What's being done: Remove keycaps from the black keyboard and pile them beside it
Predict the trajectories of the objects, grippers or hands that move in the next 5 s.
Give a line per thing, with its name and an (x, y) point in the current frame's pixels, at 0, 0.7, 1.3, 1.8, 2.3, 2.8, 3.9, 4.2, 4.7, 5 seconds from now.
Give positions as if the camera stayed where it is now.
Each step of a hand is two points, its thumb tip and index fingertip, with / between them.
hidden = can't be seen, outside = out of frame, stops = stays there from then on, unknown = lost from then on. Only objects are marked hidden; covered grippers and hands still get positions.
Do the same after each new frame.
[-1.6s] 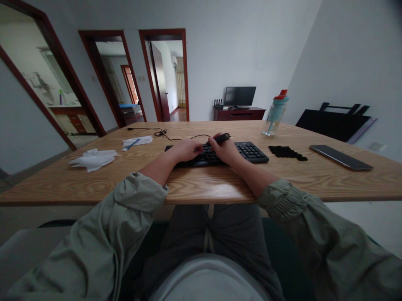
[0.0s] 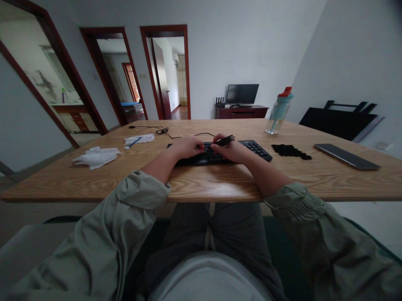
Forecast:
black pen-shaped prying tool: (224, 141) (223, 140) (219, 156) (222, 150) (223, 147) (222, 146) (211, 134) (212, 135) (213, 135) (202, 127)
left hand: (202, 151)/(203, 152) (200, 152)/(203, 154) (198, 153)/(200, 153) (200, 154)/(206, 150) (202, 155)/(209, 143) (201, 152)/(204, 154) (206, 140)/(204, 138) (208, 141)/(205, 139) (208, 138)/(204, 138) (203, 131)/(199, 132)
right hand: (212, 147)/(213, 145) (211, 144)/(213, 142) (211, 161)/(212, 157) (213, 152)/(215, 150) (213, 148)/(215, 145) (212, 150)/(214, 147) (209, 154)/(203, 151) (208, 154)/(201, 153) (207, 154)/(201, 152) (206, 154)/(199, 143)

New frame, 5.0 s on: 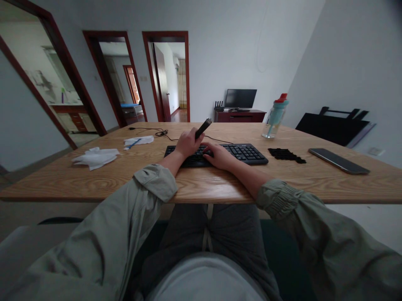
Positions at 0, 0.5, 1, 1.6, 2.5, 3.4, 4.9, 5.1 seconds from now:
black pen-shaped prying tool: (202, 130) (193, 123) (218, 135) (216, 136) (214, 138) (213, 139) (206, 139) (204, 137)
left hand: (203, 134)/(198, 135) (196, 129)/(193, 129) (207, 148)/(208, 140) (205, 153)/(204, 152) (201, 155)/(200, 156) (206, 145)/(202, 144) (202, 145)/(200, 144) (201, 145)/(199, 145)
right hand: (205, 156)/(199, 145) (206, 147)/(201, 144) (211, 129)/(213, 136) (208, 134)/(211, 139) (206, 137)/(208, 140) (207, 138)/(209, 139) (205, 155)/(199, 155) (205, 155)/(199, 155)

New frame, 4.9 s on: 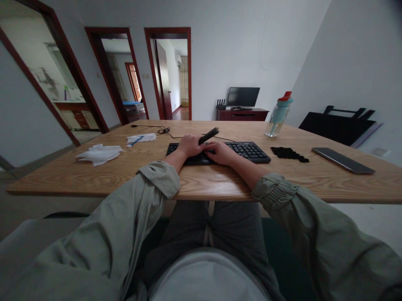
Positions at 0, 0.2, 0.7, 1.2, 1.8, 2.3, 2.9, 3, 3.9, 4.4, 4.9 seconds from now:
black pen-shaped prying tool: (208, 136) (207, 134) (198, 129) (178, 116) (182, 118) (184, 120) (184, 120) (184, 120) (184, 120) (185, 120) (202, 131)
black keycap: hidden hidden hidden (230, 131) (295, 154) (294, 157) (303, 159) (306, 160) hidden hidden hidden
left hand: (204, 143)/(202, 142) (203, 142)/(201, 142) (197, 137)/(196, 139) (182, 125)/(178, 130) (185, 128)/(181, 132) (186, 128)/(183, 133) (185, 129)/(182, 133) (186, 129)/(182, 132) (186, 129)/(182, 133) (186, 129)/(183, 133) (200, 143)/(204, 137)
right hand: (207, 153)/(201, 152) (207, 152)/(201, 152) (205, 153)/(199, 148) (231, 134)/(229, 132) (295, 158)/(296, 157) (295, 162)/(295, 161) (303, 155)/(304, 155) (307, 153)/(306, 153) (308, 164)/(306, 160) (303, 160)/(305, 156) (198, 140)/(200, 133)

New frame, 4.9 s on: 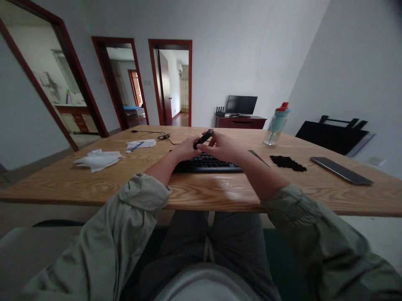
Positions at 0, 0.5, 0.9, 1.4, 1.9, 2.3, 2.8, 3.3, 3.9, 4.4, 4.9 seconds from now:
black pen-shaped prying tool: (203, 139) (216, 139) (216, 141) (215, 142) (216, 141) (214, 142) (214, 141) (216, 145) (216, 142) (211, 144) (213, 144)
left hand: (202, 151)/(205, 145) (201, 157)/(202, 149) (199, 157)/(200, 155) (199, 157)/(200, 155) (197, 160)/(198, 159) (196, 161)/(198, 161) (197, 160)/(198, 160) (198, 161)/(199, 162) (213, 155)/(213, 147) (204, 150)/(202, 148) (205, 151)/(203, 147)
right hand: (199, 148)/(201, 141) (209, 138)/(212, 147) (208, 141)/(211, 150) (208, 141)/(212, 152) (209, 141)/(213, 151) (206, 143)/(211, 151) (206, 143)/(211, 151) (207, 151)/(209, 153) (212, 149)/(211, 146) (208, 159)/(204, 159) (208, 163)/(203, 163)

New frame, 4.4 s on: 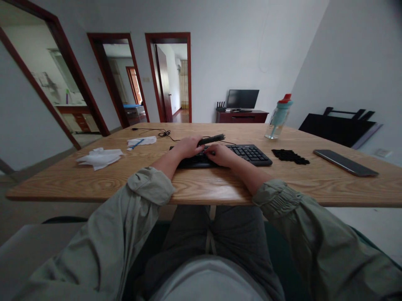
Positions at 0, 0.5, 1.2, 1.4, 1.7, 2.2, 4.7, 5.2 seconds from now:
black pen-shaped prying tool: (211, 140) (212, 139) (206, 142) (204, 140) (205, 140) (204, 139) (186, 126) (202, 132)
left hand: (204, 146)/(202, 144) (205, 146)/(203, 143) (200, 146)/(200, 142) (201, 145)/(199, 142) (202, 145)/(199, 142) (200, 145)/(200, 141) (185, 135)/(186, 131) (194, 145)/(199, 140)
right hand: (208, 155)/(204, 155) (208, 158)/(203, 158) (204, 156)/(201, 154) (203, 157)/(198, 155) (202, 157)/(198, 156) (202, 157)/(199, 156) (279, 147)/(284, 146) (194, 135)/(197, 143)

